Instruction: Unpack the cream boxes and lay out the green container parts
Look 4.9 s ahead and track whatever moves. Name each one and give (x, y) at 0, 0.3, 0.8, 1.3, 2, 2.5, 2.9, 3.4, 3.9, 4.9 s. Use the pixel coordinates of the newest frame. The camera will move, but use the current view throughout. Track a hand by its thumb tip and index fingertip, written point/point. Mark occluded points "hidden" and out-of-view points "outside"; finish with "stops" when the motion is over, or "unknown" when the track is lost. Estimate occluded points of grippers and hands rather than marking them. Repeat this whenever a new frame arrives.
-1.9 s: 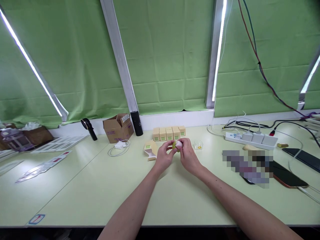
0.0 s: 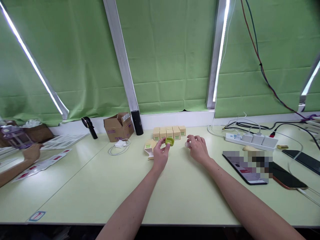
green container cap: (170, 141) (170, 142) (170, 142) (170, 141) (176, 141) (177, 143) stops
left hand: (170, 143)/(167, 139) (170, 143)/(167, 138) (170, 143)/(167, 139) (171, 143)/(167, 139) (173, 143)/(174, 143) (173, 143)/(180, 149) (174, 143)/(171, 140) (176, 145)/(175, 142) (175, 146)/(174, 146) (176, 148)/(174, 141)
right hand: (193, 147)/(186, 138) (194, 150)/(186, 141) (193, 151)/(186, 147) (188, 148)/(184, 140) (177, 149)/(179, 138) (178, 148)/(178, 140) (176, 147)/(177, 140) (177, 148)/(177, 140) stops

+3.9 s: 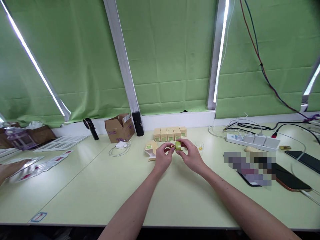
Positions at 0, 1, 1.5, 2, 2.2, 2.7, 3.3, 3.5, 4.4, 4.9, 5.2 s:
green container cap: (178, 145) (179, 146) (177, 146) (177, 147) (177, 148) (178, 148) (177, 147) (172, 144) (165, 139) (164, 139) (162, 137)
tiny yellow insert: hidden hidden hidden hidden hidden hidden hidden (181, 142) (178, 146) stops
left hand: (176, 147)/(175, 147) (177, 149)/(175, 143) (178, 150)/(176, 141) (178, 152)/(175, 143) (177, 153)/(177, 144) (177, 153)/(178, 146) (176, 152)/(176, 144) (173, 150)/(171, 141) (164, 140)/(162, 140) (160, 138)/(164, 141) (160, 136)/(162, 140)
right hand: (178, 150)/(176, 142) (180, 151)/(176, 142) (182, 152)/(178, 141) (182, 147)/(177, 146) (183, 148)/(178, 149) (183, 147)/(180, 150) (181, 147)/(179, 150) (184, 142)/(182, 144) (180, 149)/(177, 148) (181, 163)/(178, 164) (180, 163)/(178, 164)

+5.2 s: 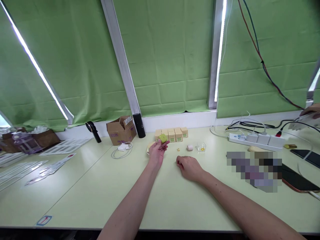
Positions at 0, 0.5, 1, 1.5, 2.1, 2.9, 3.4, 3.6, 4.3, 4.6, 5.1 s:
green container cap: (163, 139) (169, 143) (171, 148) stops
tan cream box with green label: (185, 132) (185, 132) (185, 132) (185, 132) (185, 132) (185, 132) (185, 132) (185, 132) (185, 132) (183, 133) (184, 139)
left hand: (161, 138)/(163, 142) (168, 146)/(170, 150) (168, 150)/(169, 154) (169, 150)/(169, 150) (169, 157)/(170, 159) (171, 159)/(172, 161) (170, 158)/(172, 161) (170, 158)/(171, 161) (170, 158)/(172, 160) (170, 157)/(173, 160) (170, 156)/(172, 157)
right hand: (182, 164)/(180, 166) (182, 165)/(179, 166) (182, 165)/(180, 167) (182, 165)/(179, 166) (184, 158)/(182, 159) (206, 150)/(203, 141) (202, 141)/(202, 135) (196, 137)/(195, 132) (188, 135)/(184, 127) (187, 136)/(184, 131) (186, 142)/(186, 134)

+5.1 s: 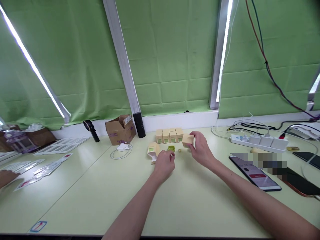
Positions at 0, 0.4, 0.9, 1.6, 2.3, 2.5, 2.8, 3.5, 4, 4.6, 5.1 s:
tan cream box with green label: (188, 140) (184, 160) (183, 161) (184, 159) (185, 158) (185, 157) (185, 153) (187, 153) (190, 156) (185, 153) (188, 153)
left hand: (172, 157)/(175, 158) (172, 163)/(177, 155) (175, 164)/(182, 157) (172, 163)/(178, 162) (185, 166)/(180, 156) (186, 164)/(181, 155) (183, 159)/(182, 150) (185, 158)/(188, 154) (186, 163)/(188, 152) (183, 162)/(181, 149) (186, 161)/(185, 152)
right hand: (189, 143)/(190, 135) (188, 167)/(189, 151) (191, 165)/(192, 154) (193, 158)/(195, 152) (196, 161)/(194, 151) (193, 157)/(193, 151) (194, 154)/(195, 147) (195, 162)/(194, 149) (198, 156)/(198, 148) (192, 165)/(184, 162) (199, 156)/(193, 144)

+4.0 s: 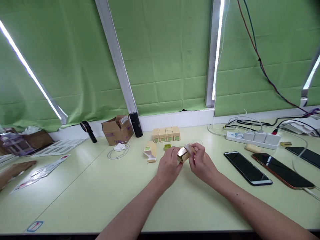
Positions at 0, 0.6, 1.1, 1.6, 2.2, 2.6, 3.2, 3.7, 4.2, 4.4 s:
tan cream box with green label: (183, 154) (179, 151) (181, 151) (181, 150) (181, 151) (180, 150) (180, 149) (177, 144) (167, 144) (166, 147)
clear jar with green cap: hidden hidden hidden (179, 152) (179, 152) (181, 153) (183, 152) (189, 148) (188, 157) (187, 159)
left hand: (179, 161)/(182, 150) (178, 160)/(175, 148) (180, 159)/(178, 150) (179, 160)/(177, 143) (178, 159)/(176, 143) (181, 160)/(180, 145) (178, 157)/(179, 144) (171, 154)/(170, 139) (168, 147)/(160, 138) (166, 146)/(163, 140)
right hand: (191, 154)/(190, 146) (185, 163)/(176, 160) (191, 153)/(185, 142) (191, 153)/(183, 146) (189, 156)/(183, 153) (186, 154)/(185, 155) (188, 148)/(188, 151) (194, 140)/(195, 144) (189, 150)/(190, 153) (189, 153)/(189, 155)

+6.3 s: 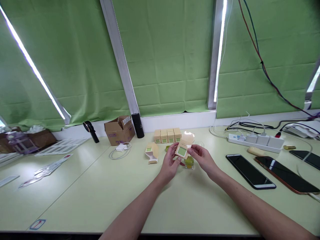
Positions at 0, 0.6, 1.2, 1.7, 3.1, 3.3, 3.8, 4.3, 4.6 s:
tan cream box with green label: (183, 147) (183, 149) (184, 149) (185, 151) (189, 151) (189, 152) (185, 151) (172, 145) (176, 147)
left hand: (182, 157)/(179, 144) (182, 158)/(179, 145) (180, 159)/(179, 145) (182, 159)/(180, 146) (182, 157)/(179, 145) (181, 154)/(184, 153) (182, 154)/(181, 154) (165, 149)/(165, 148) (164, 150)/(167, 150)
right hand: (188, 148)/(187, 148) (186, 151)/(186, 148) (188, 148)/(188, 148) (190, 147)/(190, 148) (193, 146)/(189, 148) (192, 147)/(190, 149) (193, 145)/(191, 154) (195, 147)/(194, 150) (194, 149)/(194, 152)

